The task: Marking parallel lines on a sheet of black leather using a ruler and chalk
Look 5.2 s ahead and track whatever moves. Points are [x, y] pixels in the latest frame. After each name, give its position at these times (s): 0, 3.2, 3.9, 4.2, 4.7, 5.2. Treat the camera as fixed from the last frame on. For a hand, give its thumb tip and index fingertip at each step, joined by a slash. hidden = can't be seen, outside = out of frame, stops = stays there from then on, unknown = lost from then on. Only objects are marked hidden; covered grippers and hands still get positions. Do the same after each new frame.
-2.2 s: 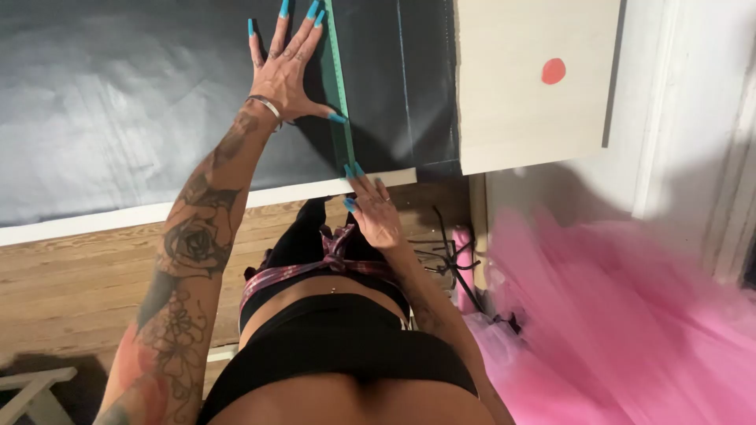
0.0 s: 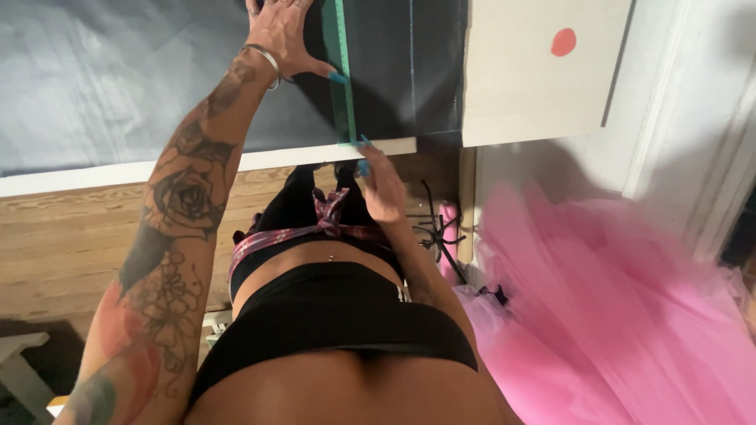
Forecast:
green transparent ruler: [338, 50] hidden [330, 32] [334, 43] [333, 26] [328, 19]
blue tailor's chalk: hidden hidden [349, 72] [344, 8] outside outside
right hand: [368, 167]/[360, 148] [364, 137]/[365, 147] [349, 80]/[360, 92] [345, 19]/[351, 18] outside/[349, 5] outside/[346, 6]

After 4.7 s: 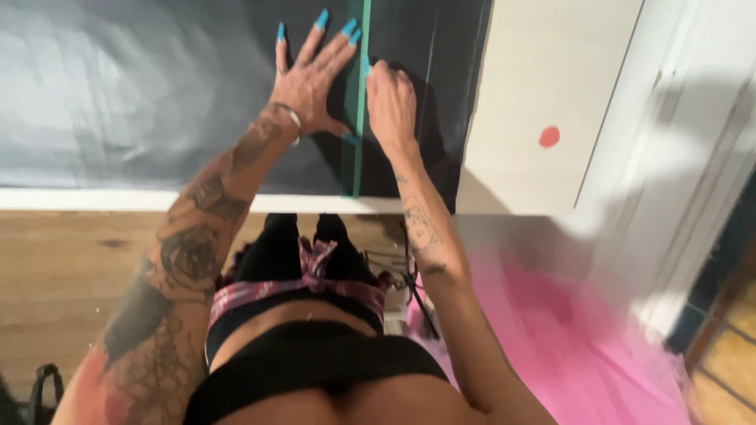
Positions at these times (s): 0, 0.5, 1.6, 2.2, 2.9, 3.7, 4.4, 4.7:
green transparent ruler: [357, 94] [353, 88] [352, 81] [355, 89] [299, 107] [249, 95] [258, 121] [282, 83]
blue tailor's chalk: [373, 61] [369, 67] hidden outside [491, 201] [468, 287] [458, 191] [404, 198]
left hand: [344, 133]/[352, 41] [344, 133]/[350, 40] [343, 132]/[350, 37] [345, 135]/[350, 40] [296, 156]/[293, 56] [406, 218]/[404, 210] [267, 184]/[219, 102] [284, 168]/[277, 65]
right hand: [370, 72]/[376, 80] [368, 75]/[372, 81] outside [374, 5]/outside [492, 209]/[479, 206] [474, 286]/[458, 285] [464, 200]/[449, 201] [412, 204]/[395, 216]

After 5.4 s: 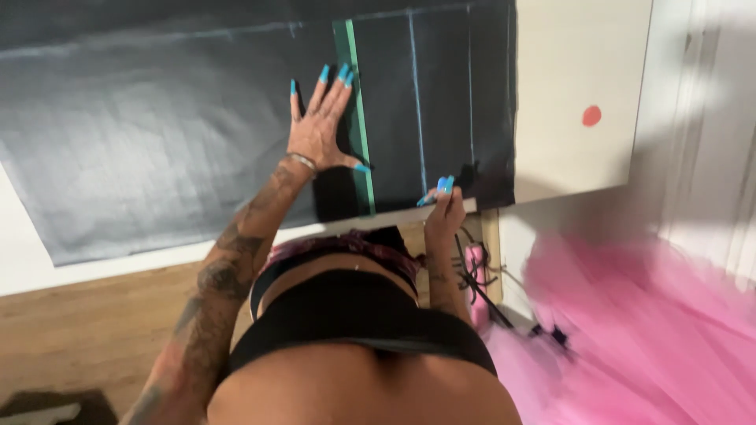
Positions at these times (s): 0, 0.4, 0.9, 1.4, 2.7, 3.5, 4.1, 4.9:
green transparent ruler: [356, 116] [355, 113] [354, 113] [359, 127] [364, 131] [358, 116] [359, 117] [358, 128]
blue tailor's chalk: [443, 184] [436, 184] [436, 187] [443, 194] [443, 211] [447, 210] [448, 210] [496, 204]
right hand: [449, 188]/[438, 198] [441, 190]/[433, 202] [441, 193]/[433, 206] [448, 204]/[438, 208] [449, 216]/[436, 226] [450, 216]/[436, 224] [453, 215]/[441, 225] [503, 209]/[501, 188]

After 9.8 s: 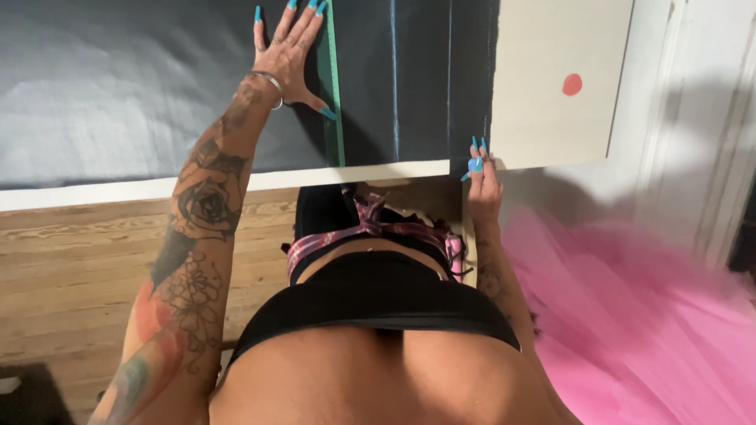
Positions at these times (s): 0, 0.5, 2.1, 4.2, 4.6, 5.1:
green transparent ruler: [330, 71] [328, 59] [322, 48] hidden [317, 59] [320, 70]
blue tailor's chalk: [475, 165] [476, 162] outside [333, 56] hidden hidden
right hand: [479, 168]/[472, 150] [480, 168]/[475, 149] outside [334, 66]/[338, 56] outside [336, 72]/[338, 69]

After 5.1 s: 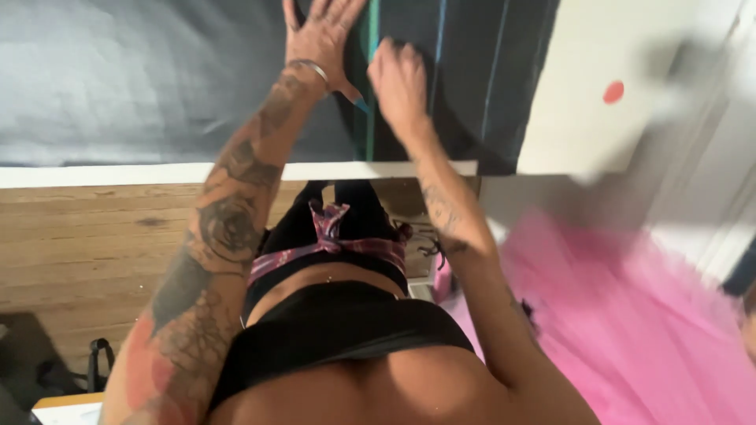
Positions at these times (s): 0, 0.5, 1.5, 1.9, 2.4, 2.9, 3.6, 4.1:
green transparent ruler: [366, 59] [370, 68] [367, 37] [303, 61] [295, 45] [296, 37] [305, 70] hidden
blue tailor's chalk: hidden hidden outside [449, 208] [484, 186] [492, 144] [448, 222] [446, 228]
left hand: [354, 102]/outside [361, 94]/outside [360, 106]/outside [310, 127]/[293, 2] [298, 113]/outside [298, 112]/outside [302, 96]/outside unknown
right hand: [381, 60]/[383, 57] [376, 161]/[379, 171] [444, 12]/[437, 20] [451, 212]/[443, 218] [487, 196]/[474, 207] [498, 154]/[489, 167] [453, 227]/[440, 236] [449, 233]/[438, 241]

